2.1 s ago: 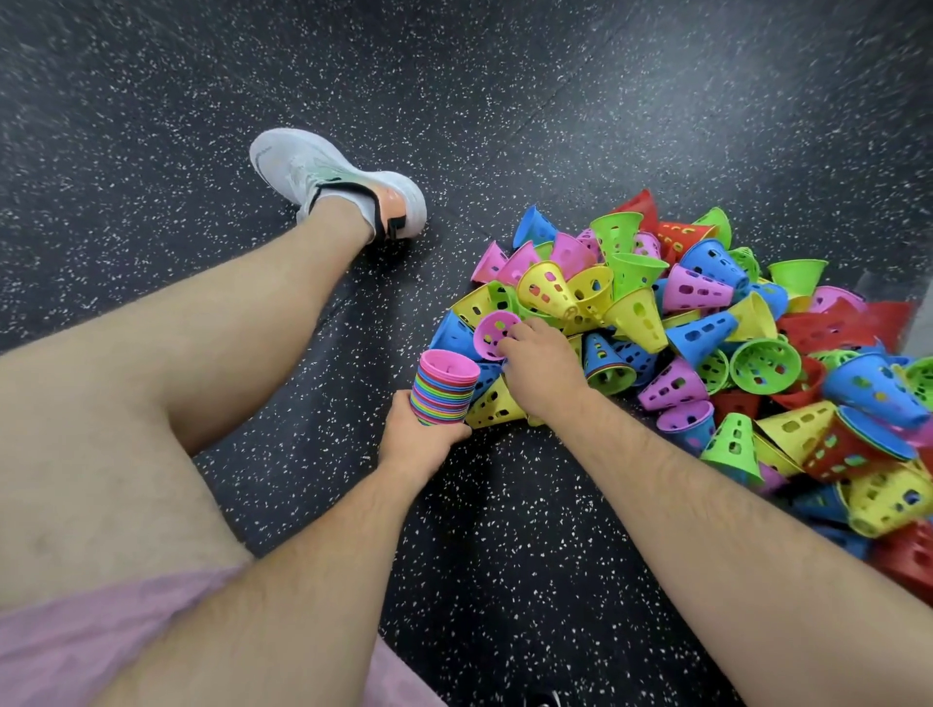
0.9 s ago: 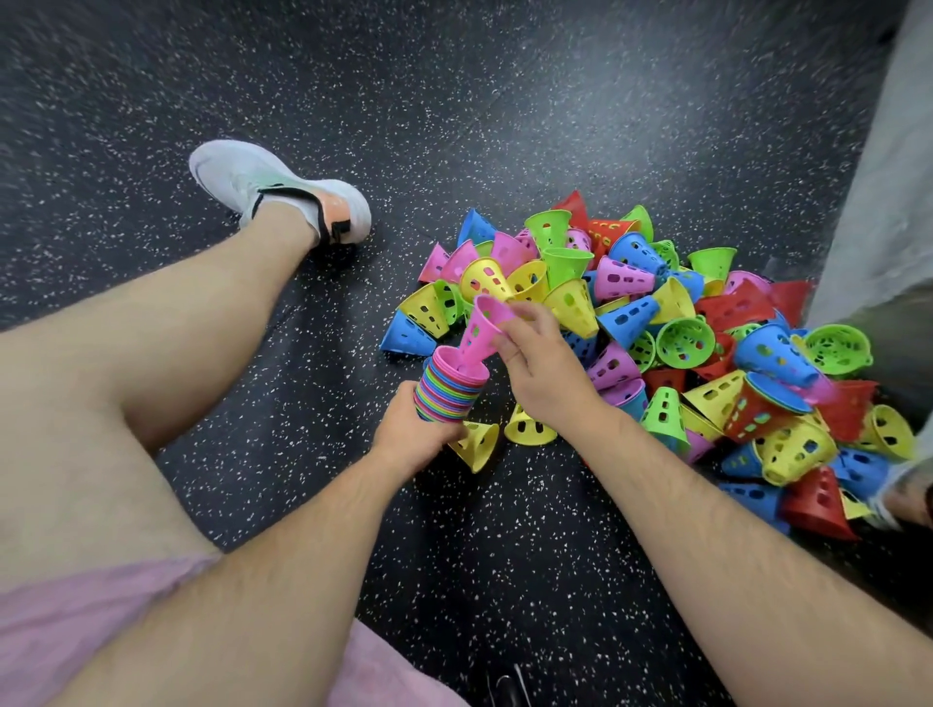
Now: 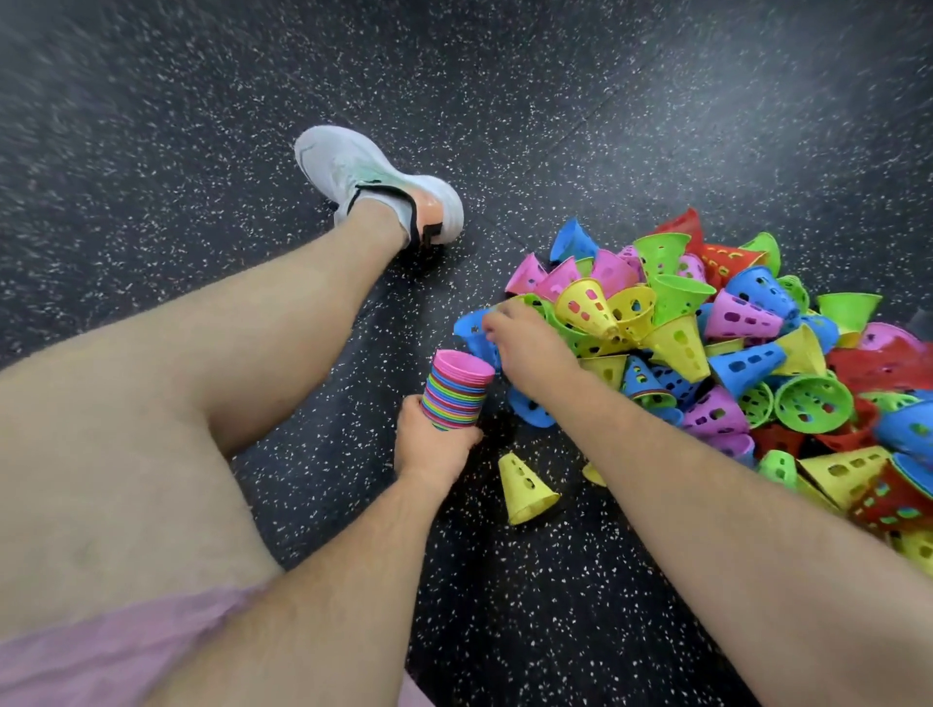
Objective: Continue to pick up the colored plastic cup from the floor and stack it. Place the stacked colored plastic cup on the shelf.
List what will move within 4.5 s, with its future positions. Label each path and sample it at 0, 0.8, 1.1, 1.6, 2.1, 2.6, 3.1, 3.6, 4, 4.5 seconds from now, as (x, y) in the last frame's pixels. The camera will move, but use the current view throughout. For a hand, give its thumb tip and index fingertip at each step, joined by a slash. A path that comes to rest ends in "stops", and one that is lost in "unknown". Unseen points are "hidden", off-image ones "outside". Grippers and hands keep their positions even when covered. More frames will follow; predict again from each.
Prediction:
tall stack of colored cups: (456, 391) (425, 415) (425, 408) (484, 424) (489, 418) (508, 418) (620, 438) outside hidden hidden
yellow plastic cup: (525, 490) (463, 511) (468, 493) (555, 385) hidden hidden hidden hidden hidden hidden
blue plastic cup: (531, 407) (531, 407) (531, 407) (531, 407) (543, 394) (608, 382) (705, 415) hidden hidden hidden
left hand: (480, 431)/(438, 408) (449, 462)/(403, 439) (449, 452)/(400, 431) (494, 474)/(464, 445) (503, 471)/(467, 435) (519, 474)/(483, 432) (632, 510)/(594, 450) outside unknown
right hand: (501, 340)/(490, 333) (494, 535)/(458, 514) (512, 504)/(477, 475) (581, 405)/(575, 388) (566, 439)/(543, 391) (619, 417)/(630, 369) (754, 429)/(740, 409) unknown

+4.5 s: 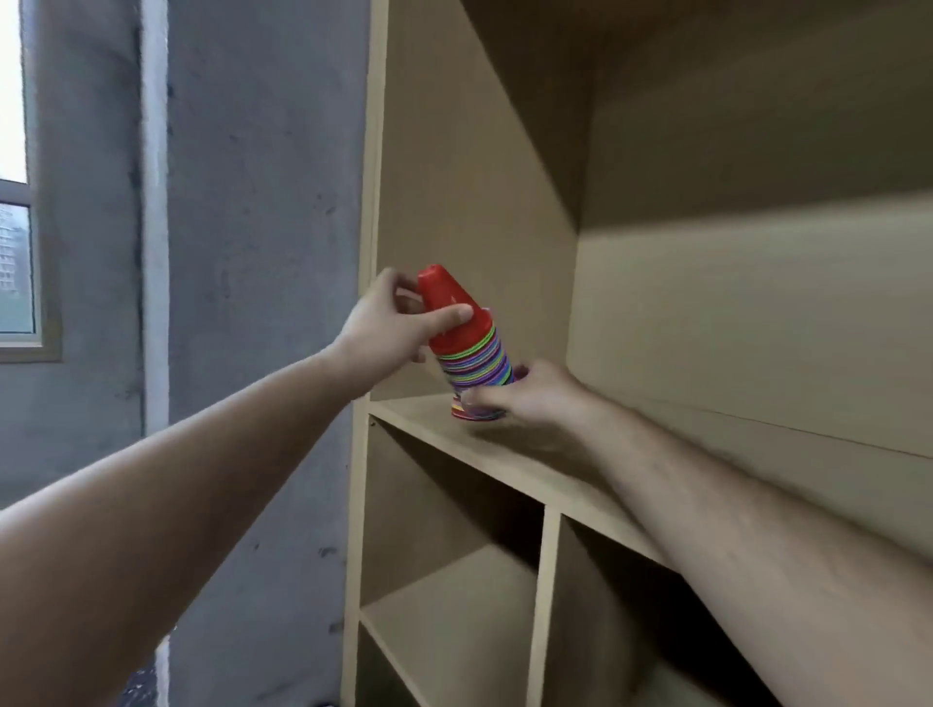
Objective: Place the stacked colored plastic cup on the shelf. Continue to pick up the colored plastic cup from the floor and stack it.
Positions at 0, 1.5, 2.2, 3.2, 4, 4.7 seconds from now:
left hand: (468, 308)/(426, 293) outside unknown
right hand: (463, 397)/(493, 392) outside outside unknown

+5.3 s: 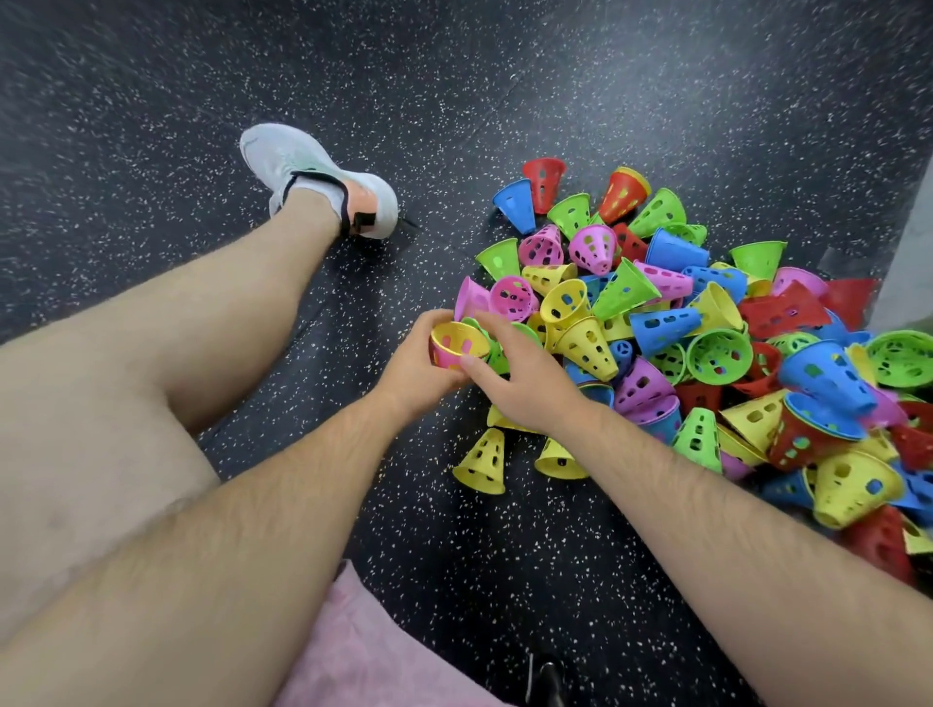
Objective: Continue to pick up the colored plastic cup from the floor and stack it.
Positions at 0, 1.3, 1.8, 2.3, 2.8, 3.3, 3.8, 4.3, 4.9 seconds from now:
stack of cups with pink base: (455, 348) (473, 374) (466, 375) (459, 366) (408, 390) (419, 388) (449, 357) (449, 354) (457, 342)
green plastic cup: (510, 344) (510, 344) (511, 335) (483, 339) hidden hidden hidden hidden hidden
yellow plastic cup: (483, 462) (483, 462) (483, 462) (483, 462) (416, 464) (443, 393) (444, 343) hidden hidden
green plastic cup: hidden (481, 343) (481, 343) (481, 343) (481, 343) (481, 343) (481, 343) (497, 336) (485, 289)
left hand: (469, 378)/(453, 318) (490, 408)/(471, 353) (489, 399)/(458, 348) (485, 395)/(451, 335) (416, 422)/(402, 368) (424, 421)/(411, 369) (478, 386)/(444, 332) (479, 384)/(443, 333) (478, 372)/(449, 322)
right hand: (467, 358)/(477, 315) (495, 379)/(492, 373) (540, 363)/(528, 352) (514, 337)/(508, 330) (473, 440)/(435, 426) (492, 380)/(495, 372) (487, 362)/(480, 339) (529, 353)/(506, 334) (505, 318)/(511, 308)

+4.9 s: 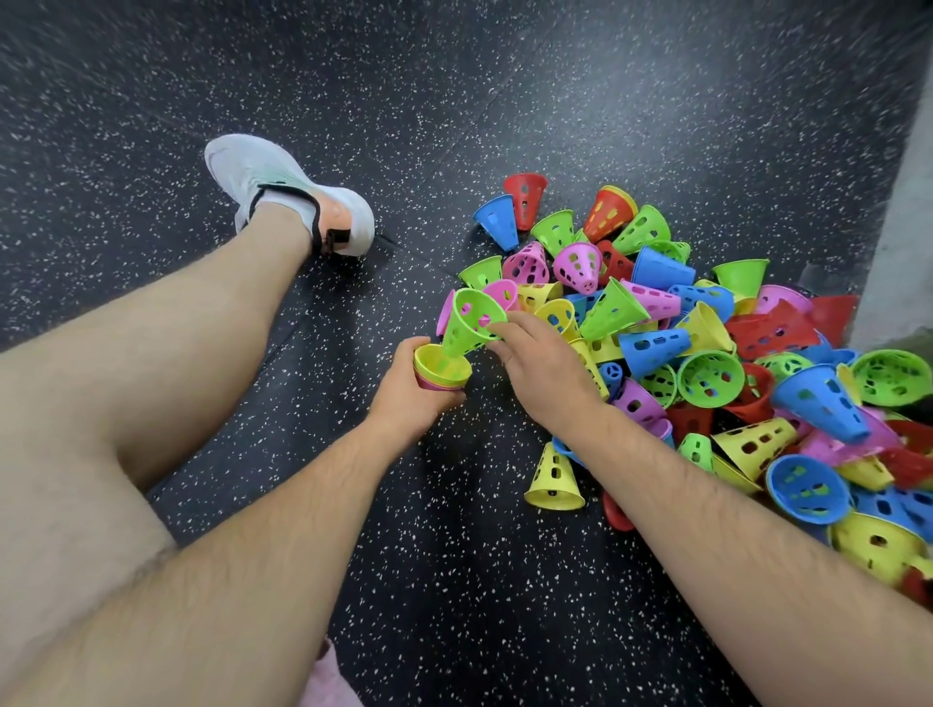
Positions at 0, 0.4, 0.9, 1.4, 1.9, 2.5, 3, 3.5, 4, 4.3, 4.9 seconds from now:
stack of cups with pink base: (440, 369) (428, 348) (425, 348) (439, 343) (438, 349) (450, 348) (533, 303) (457, 284) (433, 283) (460, 246) (465, 234)
pink plastic cup: (501, 294) (501, 294) (490, 311) (477, 330) (479, 332) (472, 297) (530, 287) hidden hidden hidden hidden
green plastic cup: (483, 273) (483, 273) (483, 273) (483, 273) (483, 273) (483, 273) (486, 277) (489, 282) (469, 270) (469, 236) hidden
left hand: (463, 398)/(431, 346) (454, 377)/(421, 334) (439, 375)/(414, 336) (466, 368)/(431, 331) (464, 373)/(428, 337) (480, 375)/(445, 337) (580, 342)/(549, 303) (479, 323)/(448, 285) (450, 308)/(425, 282) (479, 271)/(455, 239) (488, 259)/(456, 230)
right hand: (491, 343)/(497, 332) (479, 329)/(449, 307) (467, 287)/(466, 288) (502, 333)/(473, 312) (505, 334)/(476, 315) (496, 294)/(491, 288) (561, 307)/(549, 292) (517, 279)/(503, 251) (487, 248)/(484, 237) (491, 211)/(487, 197) (504, 211)/(498, 198)

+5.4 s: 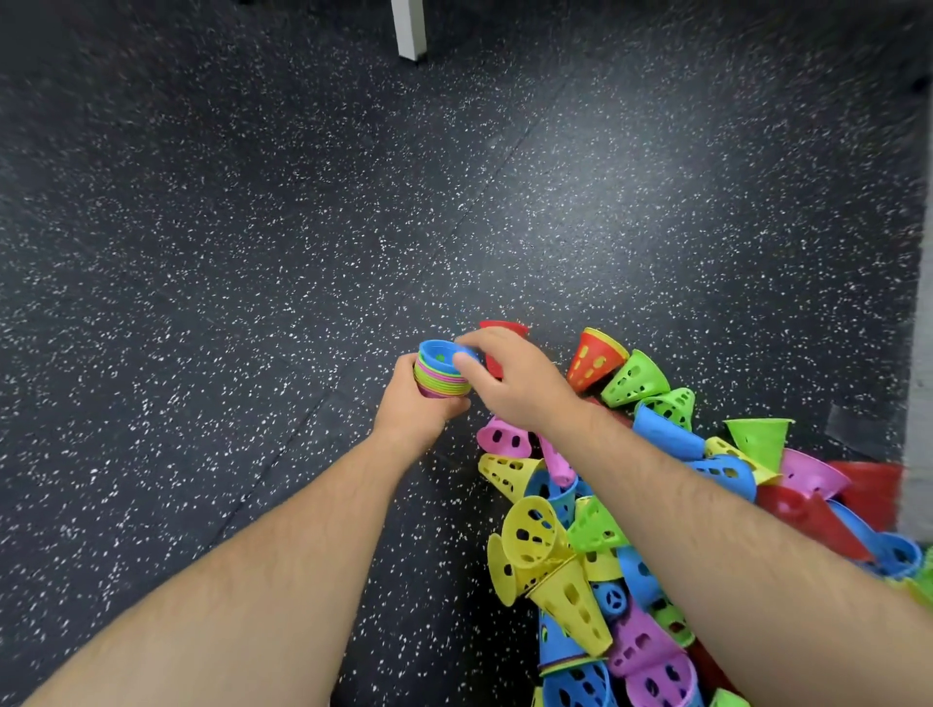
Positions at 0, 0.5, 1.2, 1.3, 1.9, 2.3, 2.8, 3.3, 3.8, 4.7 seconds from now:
stack of cups with pink base: (443, 370) (467, 363) (539, 346) (539, 347) (567, 369) (576, 385) (564, 396) (556, 459) (535, 518) (491, 582)
red plastic cup: (503, 332) (515, 314) hidden hidden hidden hidden hidden hidden hidden hidden
green plastic cup: (634, 380) (634, 380) (633, 381) (633, 381) (632, 382) (629, 368) (582, 386) hidden hidden hidden
green plastic cup: (595, 526) (595, 526) (595, 526) (595, 526) (595, 526) (595, 526) (595, 526) (620, 481) (544, 508) hidden
left hand: (467, 405)/(437, 369) (487, 395)/(459, 357) (551, 380)/(532, 339) (553, 380)/(532, 341) (576, 408)/(557, 359) (584, 424)/(566, 379) (576, 441)/(554, 390) (585, 508)/(547, 447) (566, 596)/(522, 498) (497, 646)/(472, 569)
right hand: (463, 354)/(460, 342) (542, 313)/(536, 312) (601, 341)/(609, 344) (609, 332)/(612, 340) (656, 357)/(659, 332) (655, 356)/(652, 359) (620, 399)/(604, 385) (633, 496)/(633, 503) (582, 544)/(578, 491) (591, 633)/(597, 601)

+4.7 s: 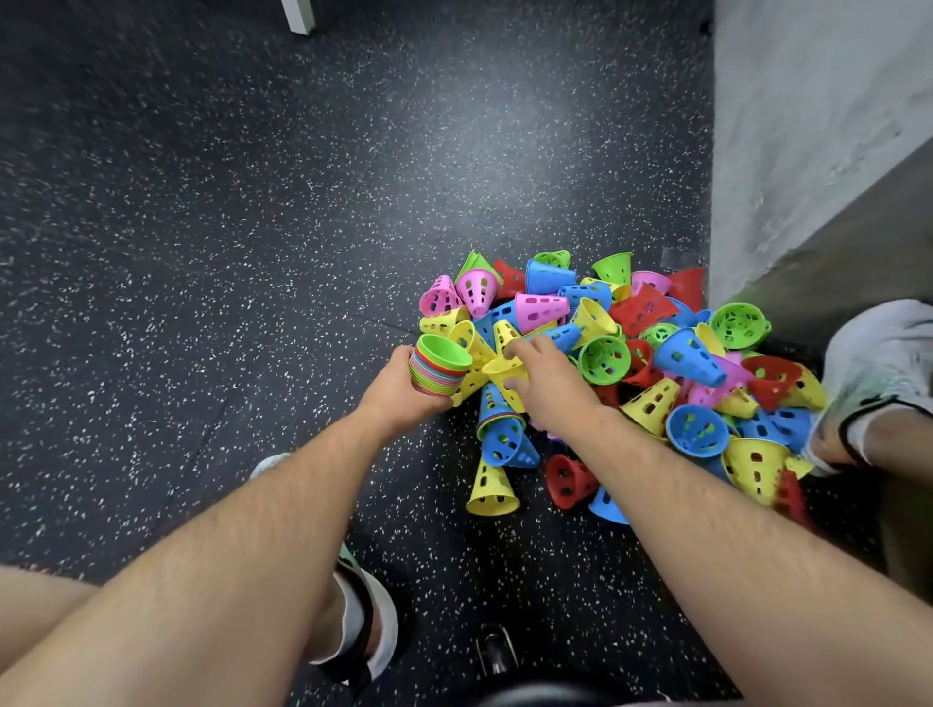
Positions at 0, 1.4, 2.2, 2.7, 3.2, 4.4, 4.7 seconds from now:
stack of cups with pink base: (439, 364) (432, 374) (409, 379) (423, 387) (440, 441) (439, 441) (434, 430)
yellow plastic cup: (504, 379) (453, 342) hidden hidden hidden hidden hidden
yellow plastic cup: (469, 344) (469, 344) (457, 343) (427, 381) hidden hidden hidden
blue plastic cup: (507, 443) (507, 443) (507, 443) (507, 443) (507, 443) (495, 493) (486, 392)
left hand: (450, 401)/(425, 363) (447, 412)/(420, 374) (417, 421)/(394, 387) (444, 430)/(416, 385) (441, 489)/(435, 431) (438, 486)/(432, 425) (442, 478)/(424, 419)
right hand: (509, 376)/(509, 357) (480, 343)/(474, 334) (484, 361)/(478, 354) (446, 391)/(439, 380) (515, 527)/(486, 506) (524, 512)/(506, 497) (508, 415)/(510, 406)

